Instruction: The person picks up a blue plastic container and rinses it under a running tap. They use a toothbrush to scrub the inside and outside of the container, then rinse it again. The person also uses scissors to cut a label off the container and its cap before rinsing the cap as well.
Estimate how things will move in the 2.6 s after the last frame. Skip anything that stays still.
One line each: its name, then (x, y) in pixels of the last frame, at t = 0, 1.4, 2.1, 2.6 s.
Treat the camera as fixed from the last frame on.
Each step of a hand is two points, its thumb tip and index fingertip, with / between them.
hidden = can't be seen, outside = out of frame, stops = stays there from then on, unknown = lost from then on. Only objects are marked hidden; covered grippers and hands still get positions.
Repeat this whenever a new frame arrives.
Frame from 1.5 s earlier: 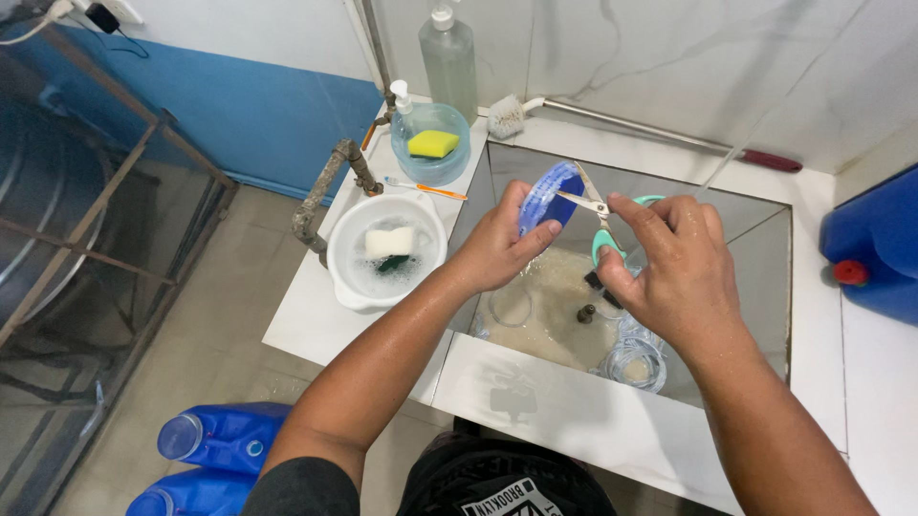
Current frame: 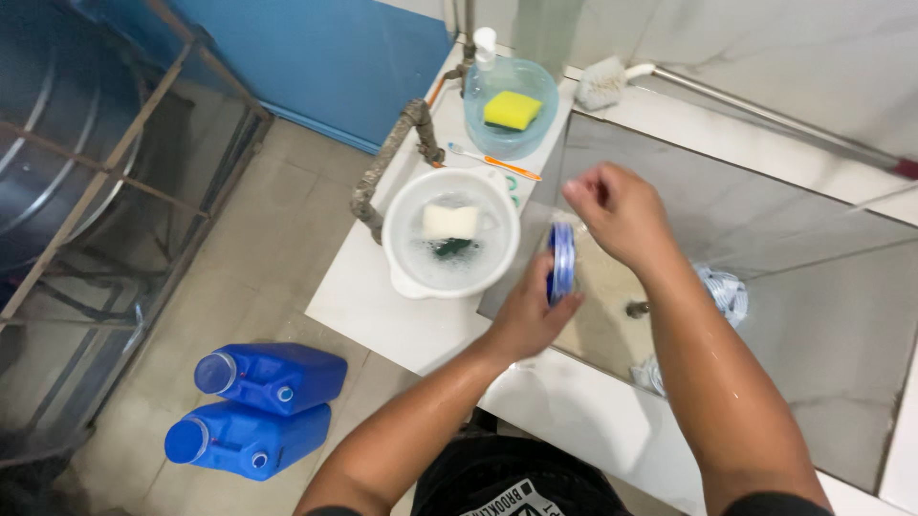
round blue plastic cap: (561, 264) (680, 194) outside outside
left hand: (578, 296)/(563, 264) (662, 168)/(657, 171) outside (616, 322)/(606, 302)
right hand: (566, 196)/(578, 189) (778, 206)/(766, 215) outside outside

